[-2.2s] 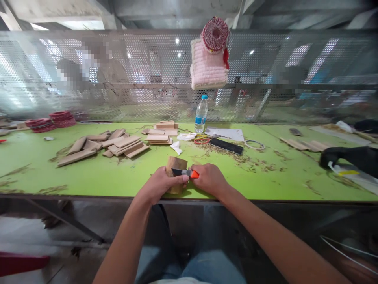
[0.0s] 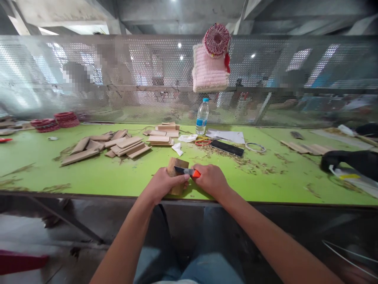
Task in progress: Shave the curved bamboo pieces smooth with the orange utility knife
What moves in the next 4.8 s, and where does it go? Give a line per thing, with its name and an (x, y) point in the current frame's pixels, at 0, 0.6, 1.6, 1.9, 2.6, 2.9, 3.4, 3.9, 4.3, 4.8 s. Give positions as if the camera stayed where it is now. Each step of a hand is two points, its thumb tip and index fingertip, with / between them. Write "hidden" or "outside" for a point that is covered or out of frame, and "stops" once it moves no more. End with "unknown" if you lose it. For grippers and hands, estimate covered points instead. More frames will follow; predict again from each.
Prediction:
left hand: (191, 176)/(188, 180) (191, 178)/(188, 180) (193, 177)/(186, 180) (192, 171)/(187, 178) (190, 174)/(190, 174) (191, 173)/(190, 174) (196, 172)/(189, 176) (193, 171)/(189, 174) (194, 168)/(189, 176) (197, 174)/(188, 177)

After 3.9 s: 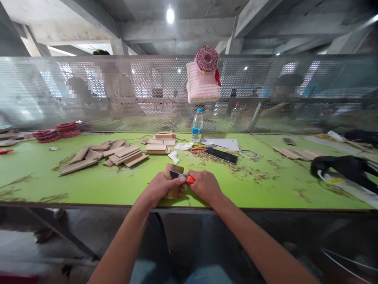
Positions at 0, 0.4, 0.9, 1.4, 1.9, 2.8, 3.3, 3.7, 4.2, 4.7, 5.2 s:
orange utility knife: (187, 178) (189, 175) (188, 179) (188, 179) (191, 172) (194, 171) (188, 176) (197, 167) (189, 177) (196, 169) (190, 174)
right hand: (190, 178)/(190, 180) (194, 176)/(193, 178) (190, 179)/(191, 180) (189, 179)/(191, 180) (194, 173)/(194, 175) (194, 171)/(195, 174) (192, 177)/(191, 178) (197, 171)/(197, 173) (190, 177)/(190, 177) (195, 171)/(196, 173) (191, 175)/(191, 176)

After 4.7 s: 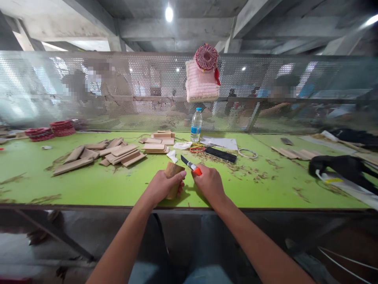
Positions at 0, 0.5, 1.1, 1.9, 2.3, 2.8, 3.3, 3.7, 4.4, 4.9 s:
orange utility knife: (195, 169) (189, 174) (189, 177) (191, 172) (190, 177) (191, 173) (191, 176) (192, 173) (192, 176) (192, 172)
left hand: (187, 173)/(183, 182) (191, 178)/(188, 182) (196, 179)/(183, 190) (192, 173)/(185, 188) (194, 178)/(182, 190) (192, 174)/(184, 189) (195, 177)/(184, 189) (193, 175)/(184, 188) (195, 179)/(183, 189) (194, 174)/(184, 188)
right hand: (194, 171)/(195, 173) (190, 175)/(191, 177) (189, 177)/(189, 179) (192, 172)/(193, 175) (189, 178)/(190, 181) (192, 172)/(193, 175) (190, 176)/(191, 179) (190, 175)/(192, 178) (191, 177)/(191, 179) (191, 172)/(193, 175)

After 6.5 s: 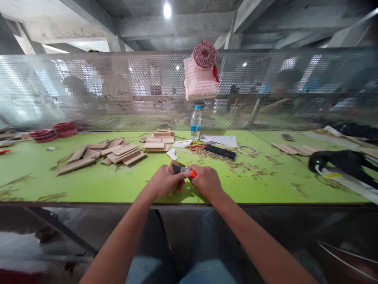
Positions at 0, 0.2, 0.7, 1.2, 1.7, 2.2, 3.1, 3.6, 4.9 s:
orange utility knife: (190, 172) (189, 171) (189, 172) (193, 168) (191, 172) (193, 168) (191, 167) (191, 167) (223, 174)
curved bamboo piece: (174, 175) (174, 174) (173, 177) (174, 174) (176, 174) (175, 173) (171, 177) (172, 177) (166, 181)
left hand: (191, 173)/(182, 185) (189, 171)/(182, 185) (189, 174)/(183, 183) (189, 168)/(184, 181) (192, 172)/(183, 187) (188, 169)/(183, 183) (186, 168)/(184, 178) (187, 169)/(183, 180) (177, 177)/(175, 178)
right hand: (189, 172)/(189, 172) (192, 170)/(190, 171) (190, 172)/(188, 173) (193, 166)/(195, 171) (190, 172)/(190, 173) (193, 167)/(195, 172) (192, 170)/(192, 172) (195, 169)/(193, 171) (211, 166)/(216, 179)

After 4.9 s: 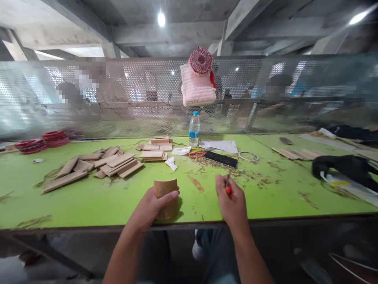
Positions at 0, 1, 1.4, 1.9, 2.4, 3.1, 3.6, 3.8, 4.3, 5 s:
orange utility knife: (228, 188) (233, 195) (213, 193) (183, 192) (183, 188) (185, 182) (186, 181) (183, 189) (185, 184) (186, 182)
left hand: (178, 193)/(176, 192) (178, 191)/(178, 197) (181, 199)/(178, 195) (179, 199)/(178, 195) (181, 194)/(177, 196) (179, 189)/(176, 197) (179, 189)/(176, 195) (179, 193)/(176, 195) (178, 198)/(177, 193) (170, 190)/(164, 181)
right hand: (215, 179)/(221, 193) (219, 186)/(224, 202) (198, 191)/(209, 199) (177, 194)/(188, 199) (177, 191)/(189, 193) (177, 183)/(190, 189) (178, 183)/(190, 190) (174, 191)/(188, 196) (177, 185)/(191, 192) (178, 183)/(193, 192)

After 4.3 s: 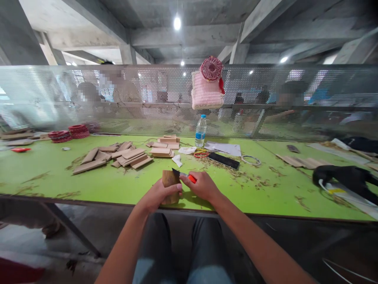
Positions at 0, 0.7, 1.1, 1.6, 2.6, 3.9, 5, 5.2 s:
orange utility knife: (188, 177) (190, 175) (190, 176) (185, 184) (186, 180) (187, 182) (186, 184) (186, 180)
curved bamboo piece: (171, 186) (170, 183) (171, 181) (174, 178) (171, 182) stops
left hand: (182, 186)/(181, 183) (176, 180)/(171, 173) (177, 180)/(177, 172) (184, 186)/(174, 193) (178, 180)/(182, 181) (185, 182)/(183, 187) (186, 187)/(186, 185) (182, 181)/(179, 190)
right hand: (182, 177)/(194, 185) (183, 175)/(195, 184) (183, 176)/(195, 185) (178, 186)/(187, 189) (179, 181)/(190, 188) (178, 184)/(190, 188) (177, 187)/(189, 189) (179, 179)/(191, 186)

